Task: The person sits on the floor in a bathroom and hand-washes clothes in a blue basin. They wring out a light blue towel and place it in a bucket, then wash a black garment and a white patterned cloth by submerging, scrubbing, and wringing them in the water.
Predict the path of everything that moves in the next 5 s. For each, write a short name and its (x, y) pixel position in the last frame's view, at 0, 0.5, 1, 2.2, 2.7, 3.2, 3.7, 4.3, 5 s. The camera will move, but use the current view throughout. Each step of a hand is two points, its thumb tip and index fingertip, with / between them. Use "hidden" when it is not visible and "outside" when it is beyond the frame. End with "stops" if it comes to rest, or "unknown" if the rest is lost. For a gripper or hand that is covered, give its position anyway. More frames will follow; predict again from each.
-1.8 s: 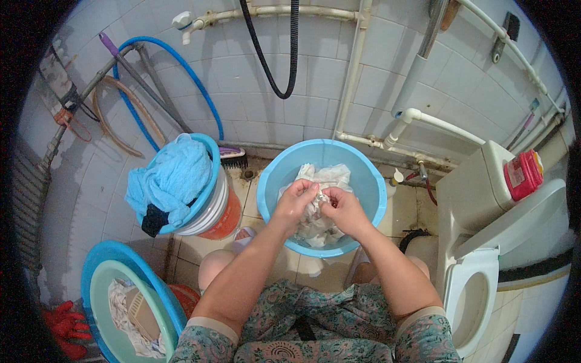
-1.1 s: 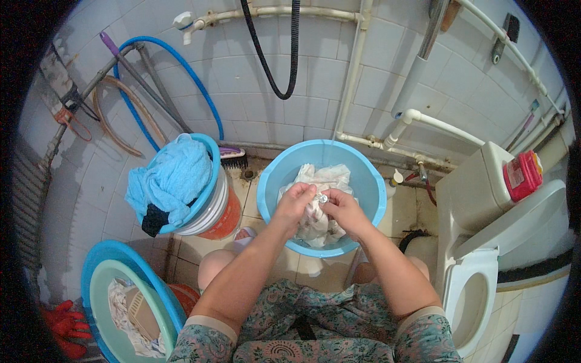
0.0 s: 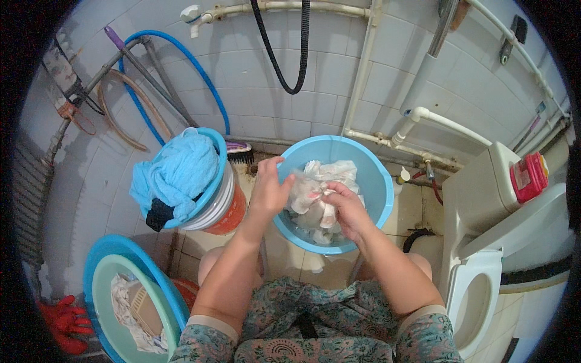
left hand: (289, 174)/(281, 159) (318, 185)/(318, 184) (315, 187)/(313, 186) (317, 186)/(317, 187) (320, 185)/(321, 187) (319, 184)/(328, 186) (320, 186)/(324, 188) (303, 175)/(315, 175) (306, 182)/(302, 183)
right hand: (323, 195)/(321, 187) (328, 185)/(324, 183) (327, 191)/(325, 190) (329, 191)/(330, 190) (333, 190)/(334, 188) (332, 193)/(333, 189) (332, 191)/(335, 186) (333, 185)/(332, 187) (350, 193)/(336, 183)

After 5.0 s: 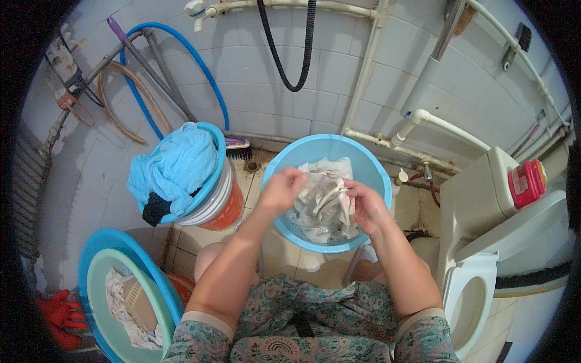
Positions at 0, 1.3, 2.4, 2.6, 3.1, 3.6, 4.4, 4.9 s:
left hand: (305, 179)/(300, 181) (327, 196)/(324, 198) (320, 195)/(318, 194) (320, 193)/(318, 192) (321, 190)/(320, 186) (320, 190)/(324, 193) (320, 188)/(321, 190) (323, 190)/(321, 190)
right hand: (349, 192)/(335, 181) (331, 196)/(331, 196) (329, 198)/(331, 195) (327, 198)/(330, 196) (328, 196)/(331, 195) (329, 197)/(330, 193) (332, 193)/(334, 188) (333, 194)/(332, 189)

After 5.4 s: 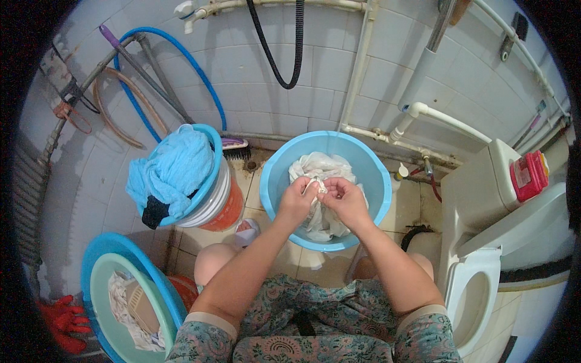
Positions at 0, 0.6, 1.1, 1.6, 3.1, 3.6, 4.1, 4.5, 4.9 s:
left hand: (315, 184)/(316, 186) (319, 184)/(324, 187) (318, 189)/(322, 192) (318, 184)/(323, 189) (295, 182)/(291, 177) (317, 190)/(316, 189) (315, 194)/(316, 193) (318, 197)/(318, 194) (316, 198)/(313, 196)
right hand: (319, 196)/(323, 186) (326, 198)/(328, 184) (329, 201)/(328, 186) (327, 192)/(332, 183) (328, 195)/(325, 189) (326, 194)/(325, 199) (325, 198)/(324, 196) (329, 195)/(334, 190) (326, 197)/(332, 193)

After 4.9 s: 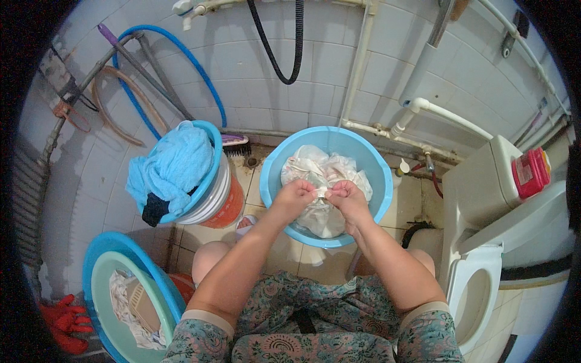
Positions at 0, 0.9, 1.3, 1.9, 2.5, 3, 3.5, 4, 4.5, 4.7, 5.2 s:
white patterned cloth: (324, 187) (325, 186) (321, 187) (337, 185) (359, 182) (324, 183) (308, 176) (318, 180) (307, 184) (305, 185) (327, 187)
left hand: (316, 194)/(314, 192) (276, 157)/(285, 152) (240, 148)/(245, 143) (301, 212)/(303, 205) (275, 158)/(277, 151) (257, 139)/(284, 142) (256, 154)/(267, 131) (238, 163)/(238, 150) (262, 132)/(300, 127) (264, 138)/(316, 135) (287, 188)/(290, 165)
right hand: (326, 193)/(332, 189) (310, 236)/(314, 218) (383, 168)/(376, 165) (426, 156)/(419, 145) (444, 152)/(442, 149) (357, 199)/(366, 171) (346, 172)/(346, 173) (387, 155)/(381, 156) (343, 174)/(349, 156) (319, 197)/(319, 187) (419, 133)/(414, 132)

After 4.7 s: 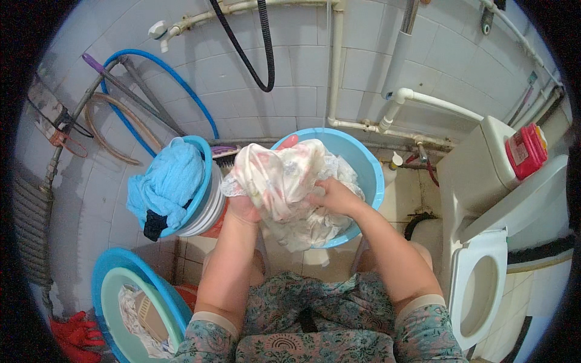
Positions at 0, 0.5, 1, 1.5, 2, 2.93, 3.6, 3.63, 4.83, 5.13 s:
white patterned cloth: (292, 189) (314, 188) (283, 186) (298, 180) (309, 193) (297, 191) (314, 192) (315, 190) (313, 193) (309, 204)
left hand: (243, 149)/(295, 139) (274, 193)/(277, 171) (226, 154)/(261, 140) (241, 158)/(257, 143) (272, 164)/(284, 155) (261, 158)/(284, 153) (272, 184)/(278, 175) (270, 180)/(276, 172) (280, 155)/(286, 152) (289, 167)/(294, 163)
right hand: (310, 198)/(310, 189) (401, 125)/(398, 124) (333, 175)/(338, 152) (360, 136)/(349, 128) (353, 160)/(358, 151) (322, 194)/(320, 184) (399, 142)/(393, 142) (407, 143)/(400, 142) (351, 169)/(346, 163) (324, 179)/(329, 168)

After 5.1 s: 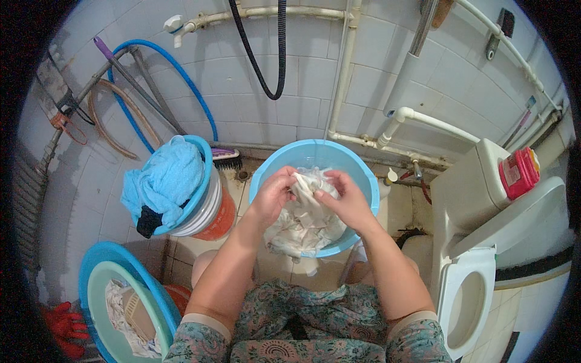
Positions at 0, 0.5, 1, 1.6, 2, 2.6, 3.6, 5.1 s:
left hand: (290, 176)/(295, 172) (308, 190)/(309, 178) (277, 167)/(281, 163) (290, 170)/(289, 164) (282, 168)/(293, 164) (293, 179)/(301, 174) (265, 168)/(284, 162) (299, 191)/(299, 184)
right hand: (323, 190)/(327, 180) (348, 169)/(331, 172) (335, 178)/(337, 175) (329, 178)/(328, 182) (353, 167)/(350, 172) (317, 193)/(315, 189) (328, 202)/(322, 189) (334, 184)/(331, 180)

